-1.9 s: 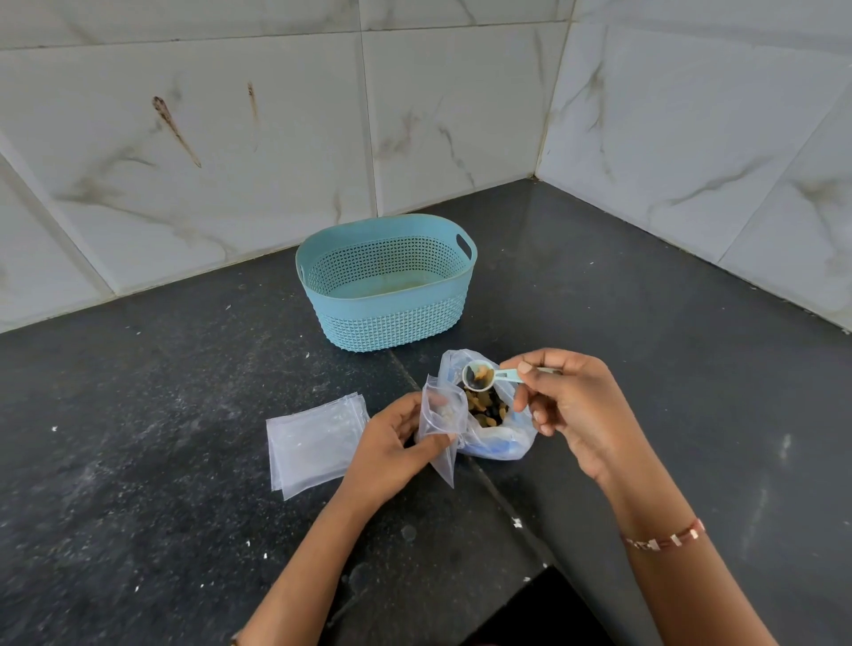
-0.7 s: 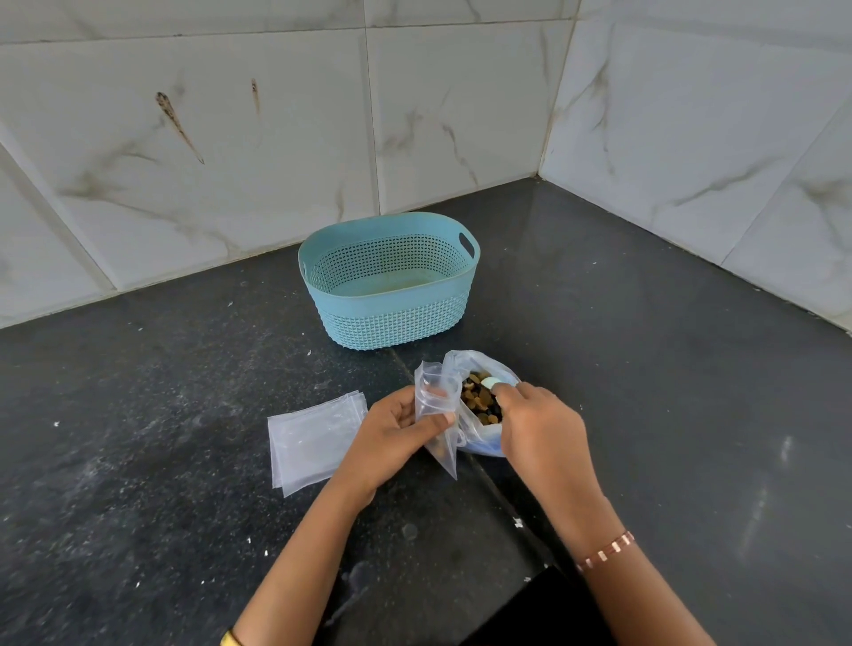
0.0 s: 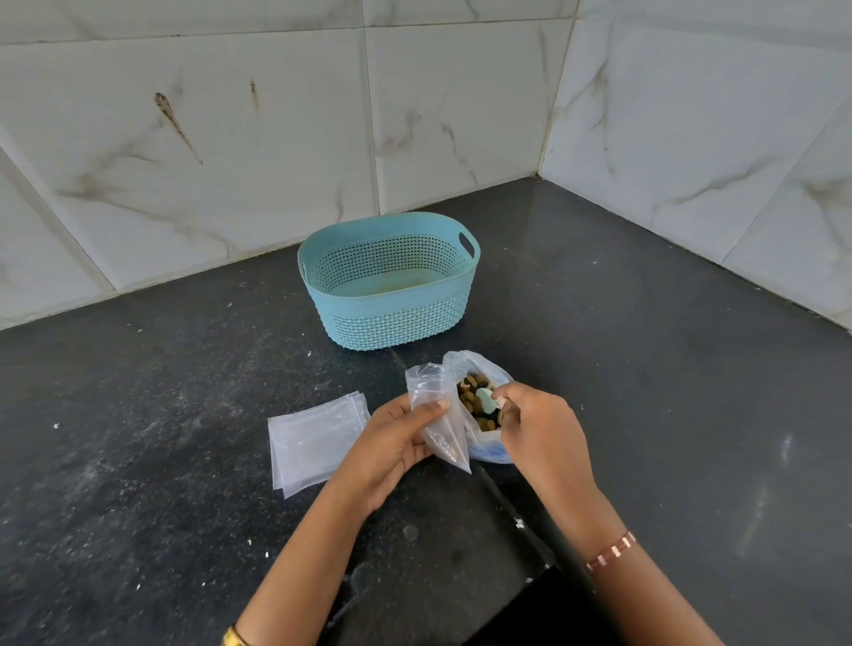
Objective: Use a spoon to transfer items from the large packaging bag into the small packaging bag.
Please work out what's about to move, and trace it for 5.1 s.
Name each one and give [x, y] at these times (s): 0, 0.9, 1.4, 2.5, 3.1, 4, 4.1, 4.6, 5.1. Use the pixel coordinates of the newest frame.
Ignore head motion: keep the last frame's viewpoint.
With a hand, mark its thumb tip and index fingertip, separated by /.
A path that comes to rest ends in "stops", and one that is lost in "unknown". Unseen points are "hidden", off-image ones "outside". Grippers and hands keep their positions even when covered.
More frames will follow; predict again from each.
mint green plastic spoon: [491, 401] [507, 406] [509, 402] [455, 404] [439, 398] [495, 424] [504, 435] hidden hidden
left hand: [448, 408]/[454, 399] [452, 401]/[464, 386] [451, 415]/[458, 391] [453, 433]/[455, 399] [448, 433]/[449, 400] [454, 429]/[447, 398] [455, 429]/[447, 395] [444, 442]/[438, 404] [447, 432]/[443, 407]
right hand: [506, 400]/[491, 382] [518, 403]/[500, 403] [528, 399]/[510, 397] [473, 418]/[450, 394] [472, 412]/[449, 398] [465, 423]/[460, 400] [460, 425]/[450, 407] [479, 400]/[470, 388] [468, 404]/[470, 402]

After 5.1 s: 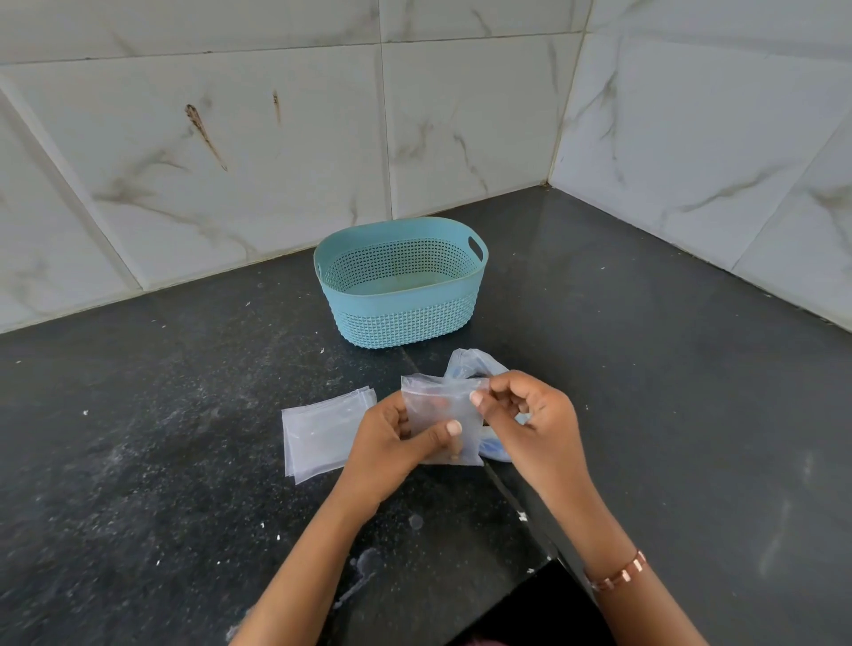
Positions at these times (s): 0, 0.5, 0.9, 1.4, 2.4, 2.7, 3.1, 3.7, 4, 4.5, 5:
small clear zip bag: [443, 418] [442, 420] [435, 423] [440, 421] [439, 442] [437, 445] [441, 453] [438, 501] [360, 537] [175, 578] [195, 498]
left hand: [453, 423]/[449, 400] [427, 406]/[424, 413] [421, 401]/[424, 407] [414, 402]/[405, 407] [434, 420]/[437, 416] [428, 420]/[431, 413] [432, 418]/[437, 411] [414, 439]/[424, 447] [333, 459]/[356, 457] [189, 495]/[213, 500] [189, 445]/[198, 432]
right hand: [473, 397]/[474, 394] [475, 398]/[476, 406] [470, 396]/[470, 401] [469, 401]/[468, 398] [454, 414]/[453, 416] [447, 417]/[444, 416] [445, 411]/[443, 415] [432, 430]/[431, 434] [399, 451]/[397, 455] [264, 483]/[257, 496] [278, 425]/[275, 417]

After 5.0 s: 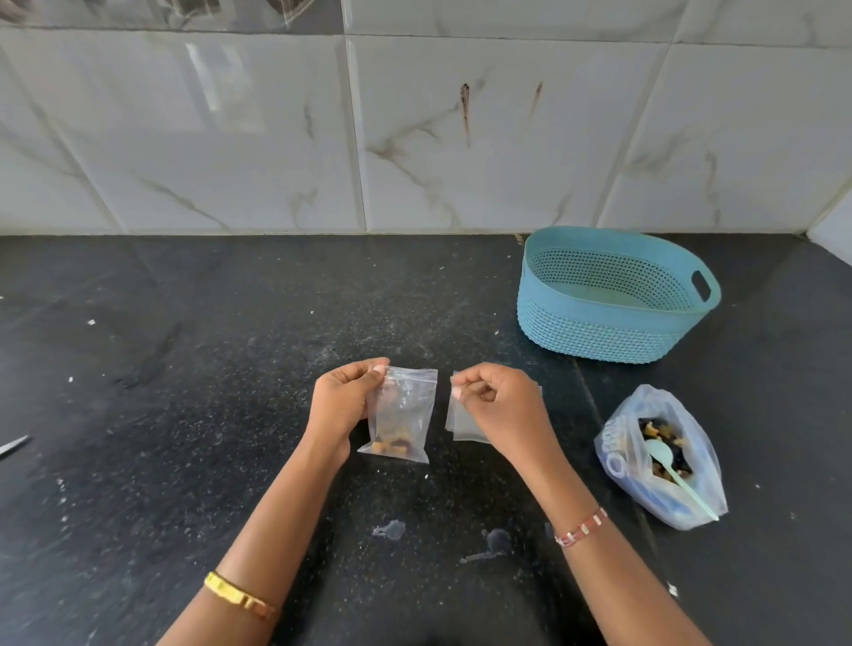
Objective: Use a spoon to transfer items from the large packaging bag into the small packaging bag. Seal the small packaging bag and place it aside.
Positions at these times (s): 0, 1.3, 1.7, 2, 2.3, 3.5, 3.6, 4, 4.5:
small clear zip bag: hidden [508, 386] [492, 390] [489, 399] [494, 402] [504, 407] [504, 411] [505, 410] [510, 401]
left hand: [384, 369]/[392, 362] [469, 408]/[479, 397] [464, 402]/[464, 378] [469, 399]/[468, 379] [487, 404]/[481, 400] [488, 419]/[492, 427] [487, 417]/[492, 424] [499, 424]/[490, 408] [479, 406]/[501, 390]
right hand: [459, 384]/[456, 375] [536, 369]/[523, 368] [491, 409]/[496, 394] [488, 421]/[486, 414] [507, 406]/[503, 407] [500, 430]/[497, 438] [521, 422]/[519, 429] [524, 413]/[522, 402] [536, 413]/[533, 404]

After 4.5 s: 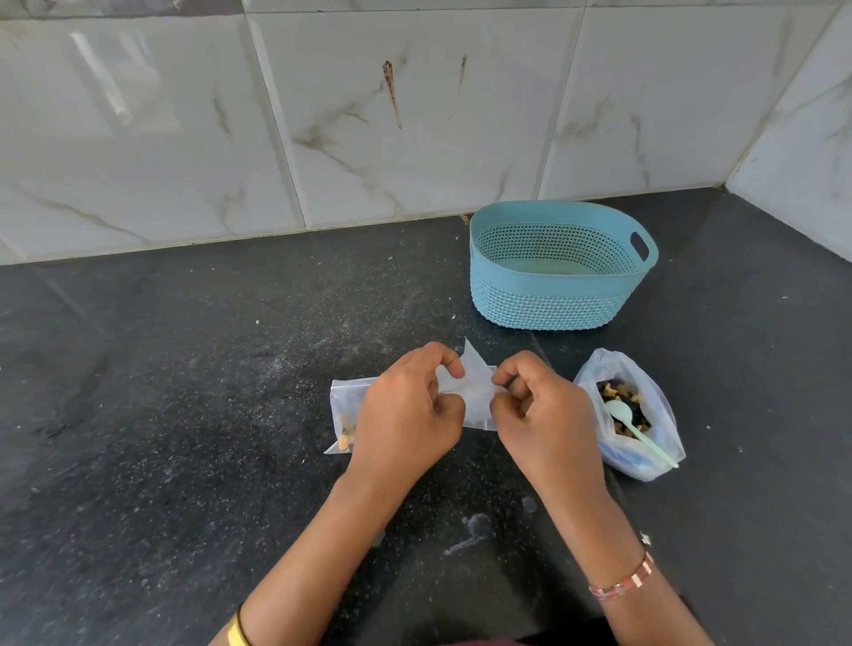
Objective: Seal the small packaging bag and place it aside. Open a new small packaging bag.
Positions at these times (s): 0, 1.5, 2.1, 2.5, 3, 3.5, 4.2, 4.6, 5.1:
mint green plastic spoon: [638, 432] [643, 430] [638, 402] [648, 398] [645, 399] [643, 404] [653, 428] [659, 425] [655, 408]
small clear zip bag: [473, 386] [559, 424] [577, 434] [576, 426] [577, 420] [572, 422] [590, 401] [577, 402] [560, 394]
large plastic bag of dried fruit: [627, 414] [627, 414] [627, 414] [627, 414] [627, 414] [627, 414] [647, 410] [641, 409] [633, 405]
left hand: [442, 396]/[462, 376] [575, 446]/[582, 403] [599, 434]/[599, 410] [583, 421]/[590, 404] [580, 411]/[591, 398] [573, 407]/[588, 399] [598, 380]/[610, 379] [589, 383]/[590, 377] [585, 406]/[578, 378]
right hand: [499, 393]/[495, 385] [645, 431]/[649, 423] [638, 438]/[643, 433] [646, 426]/[651, 426] [651, 406]/[648, 408] [656, 444]/[661, 437] [656, 416]/[633, 411] [650, 417]/[640, 416] [664, 409]/[650, 410]

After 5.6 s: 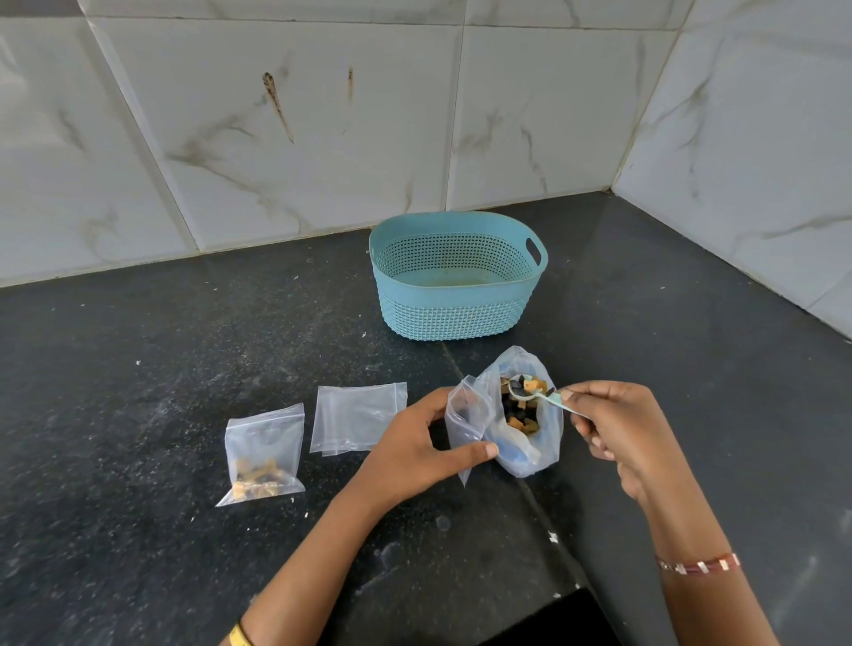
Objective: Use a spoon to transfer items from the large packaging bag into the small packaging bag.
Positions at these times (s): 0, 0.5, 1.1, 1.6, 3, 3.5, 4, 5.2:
mint green plastic spoon: [549, 397] [491, 404] [486, 394] [533, 379] [532, 414] [533, 422] [529, 419] [539, 385]
left hand: [497, 447]/[487, 395] [493, 442]/[484, 402] [489, 441]/[481, 402] [494, 443]/[486, 396] [491, 436]/[491, 404] [494, 409]/[495, 395] [492, 420]/[501, 388] [493, 431]/[481, 386]
right hand: [566, 395]/[550, 399] [504, 398]/[493, 399] [511, 398]/[497, 390] [553, 378]/[539, 373] [538, 436]/[534, 434] [546, 415]/[532, 409] [538, 412]/[523, 408] [560, 386]/[543, 382]

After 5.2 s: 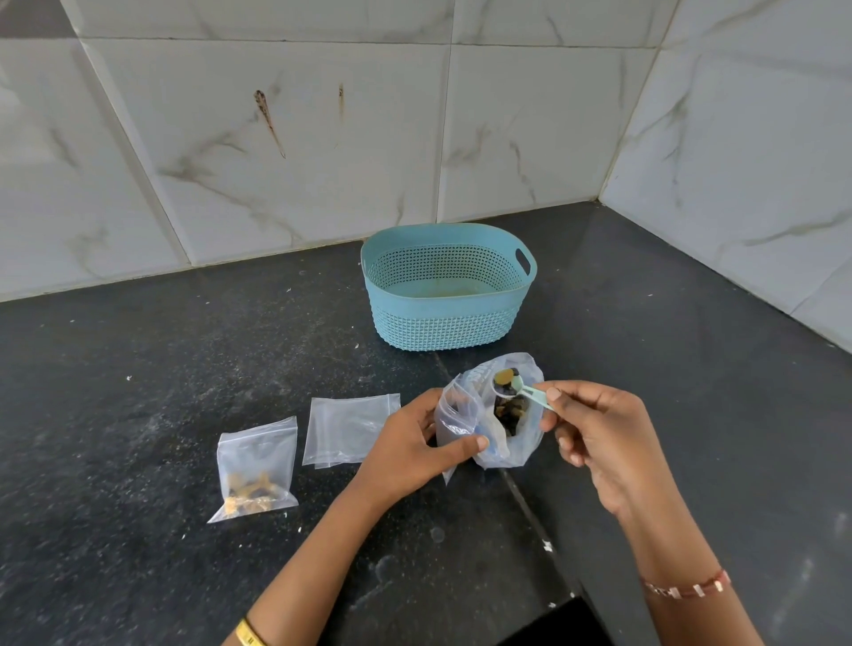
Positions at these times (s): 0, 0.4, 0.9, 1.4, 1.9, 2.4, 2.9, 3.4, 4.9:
mint green plastic spoon: [530, 393] [477, 393] [534, 386] [513, 406] [517, 410] [520, 419] [529, 417] [542, 402] [486, 398]
left hand: [485, 440]/[473, 395] [479, 441]/[468, 401] [472, 442]/[467, 401] [469, 434]/[473, 409] [465, 423]/[472, 415] [478, 417]/[489, 402] [482, 422]/[482, 399] [483, 435]/[468, 397] [479, 436]/[468, 404]
right hand: [550, 394]/[533, 390] [495, 420]/[488, 406] [542, 396]/[536, 388] [519, 459]/[519, 444] [526, 423]/[516, 408] [532, 414]/[518, 414] [543, 415]/[530, 414] [558, 402]/[544, 400] [504, 397]/[492, 386]

